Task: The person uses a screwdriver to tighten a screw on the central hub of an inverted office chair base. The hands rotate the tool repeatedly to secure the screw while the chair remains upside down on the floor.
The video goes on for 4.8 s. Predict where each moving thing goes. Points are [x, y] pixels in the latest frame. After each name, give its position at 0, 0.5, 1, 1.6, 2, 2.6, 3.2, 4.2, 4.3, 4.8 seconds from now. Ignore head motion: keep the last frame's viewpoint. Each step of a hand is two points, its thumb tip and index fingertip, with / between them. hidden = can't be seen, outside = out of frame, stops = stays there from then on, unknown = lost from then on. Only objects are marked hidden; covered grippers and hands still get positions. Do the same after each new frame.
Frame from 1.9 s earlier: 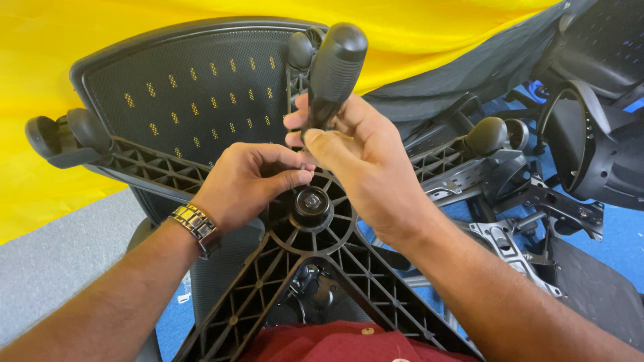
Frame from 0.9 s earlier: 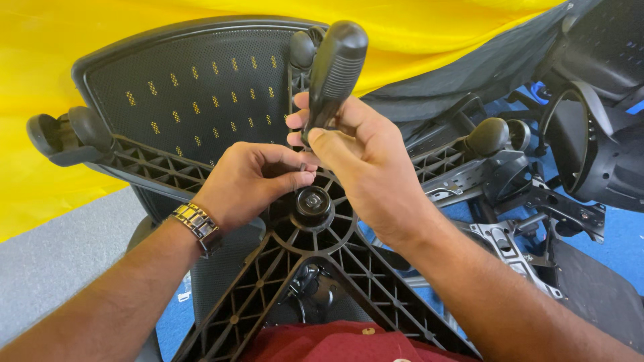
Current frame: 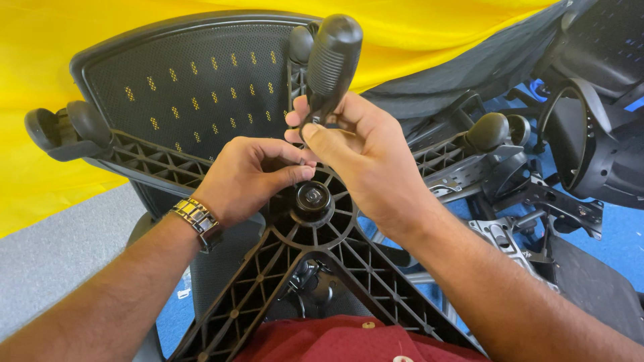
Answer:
black-handled screwdriver: [326, 85] [321, 89] [321, 84] [320, 92] [319, 90] [313, 79] [309, 80] [319, 92] [322, 93] [343, 94]
right hand: [309, 130]/[298, 111] [299, 133]/[300, 107] [310, 133]/[297, 108] [305, 137]/[305, 114] [300, 133]/[303, 109] [309, 132]/[297, 106] [306, 134]/[302, 112] [298, 135]/[299, 115] [301, 134]/[304, 111] [312, 130]/[311, 102]

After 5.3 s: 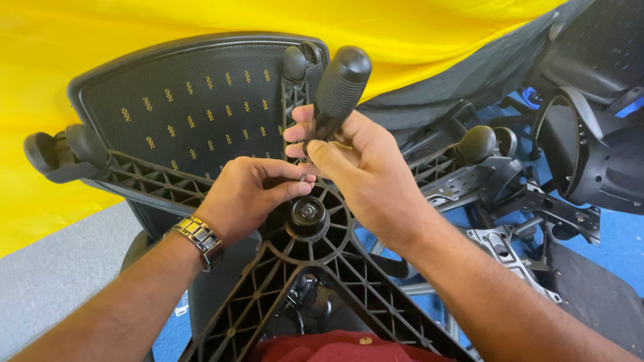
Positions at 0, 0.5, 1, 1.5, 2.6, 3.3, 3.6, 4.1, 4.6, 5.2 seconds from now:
black-handled screwdriver: [334, 108] [324, 102] [327, 102] [319, 109] [322, 105] [322, 111] [318, 108] [309, 109] [314, 105] [319, 102]
right hand: [314, 146]/[299, 118] [301, 143]/[294, 123] [301, 140]/[303, 120] [295, 149]/[289, 133] [307, 148]/[293, 125] [294, 151]/[292, 131] [295, 147]/[293, 126] [293, 151]/[299, 130] [297, 150]/[296, 126] [305, 148]/[291, 128]

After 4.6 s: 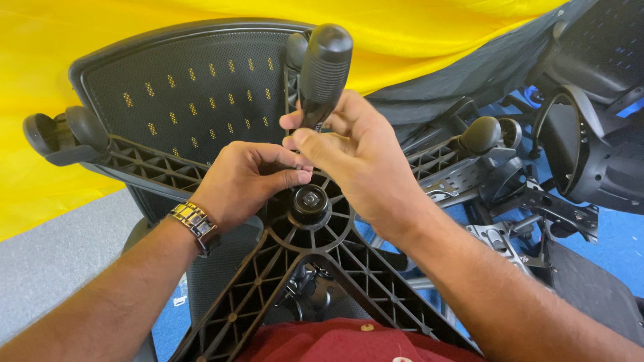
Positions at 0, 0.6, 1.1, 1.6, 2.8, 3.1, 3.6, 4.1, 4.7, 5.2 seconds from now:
black-handled screwdriver: [320, 90] [325, 88] [317, 87] [328, 91] [339, 98] [335, 118] [340, 104] [358, 98] [344, 110] [324, 125]
right hand: [302, 138]/[301, 112] [310, 135]/[296, 115] [306, 134]/[297, 115] [304, 134]/[296, 112] [313, 134]/[300, 108] [299, 154]/[296, 139] [310, 143]/[303, 128] [329, 141]/[314, 109] [309, 153]/[303, 134] [296, 165]/[292, 147]

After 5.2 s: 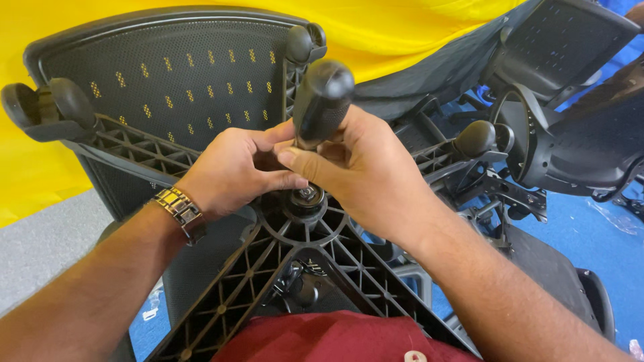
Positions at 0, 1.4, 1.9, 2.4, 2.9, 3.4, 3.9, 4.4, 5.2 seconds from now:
black-handled screwdriver: [317, 118] [331, 111] [329, 117] [337, 106] [333, 107] [331, 94] [330, 100] [338, 105] [331, 105]
right hand: [288, 158]/[283, 140] [304, 155]/[293, 138] [306, 161]/[290, 138] [316, 151]/[295, 126] [308, 154]/[288, 121] [314, 144]/[298, 103] [306, 149]/[297, 115] [303, 145]/[297, 125] [311, 152]/[295, 120]

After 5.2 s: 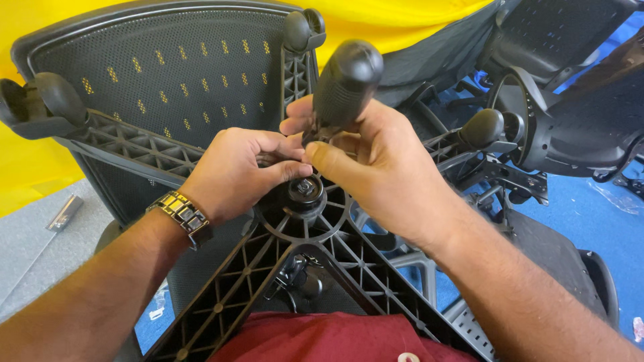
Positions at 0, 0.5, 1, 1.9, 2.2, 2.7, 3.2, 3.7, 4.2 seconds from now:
black-handled screwdriver: [337, 101] [325, 88] [328, 98] [347, 100] [353, 109] [338, 107] [346, 100] [341, 91] [333, 88]
right hand: [317, 150]/[300, 117] [310, 141]/[294, 109] [304, 149]/[295, 122] [312, 143]/[300, 117] [316, 149]/[303, 114] [314, 157]/[296, 123] [318, 149]/[304, 118] [314, 145]/[301, 110] [309, 143]/[301, 114]

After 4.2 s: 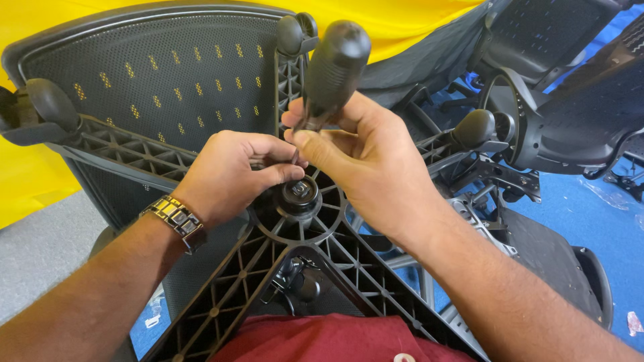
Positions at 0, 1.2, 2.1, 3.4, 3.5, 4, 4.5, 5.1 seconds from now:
right hand: [303, 142]/[295, 113] [314, 140]/[295, 105] [300, 140]/[289, 109] [292, 146]/[297, 109] [291, 146]/[293, 108] [298, 139]/[287, 98] [313, 142]/[297, 107] [295, 143]/[299, 110]

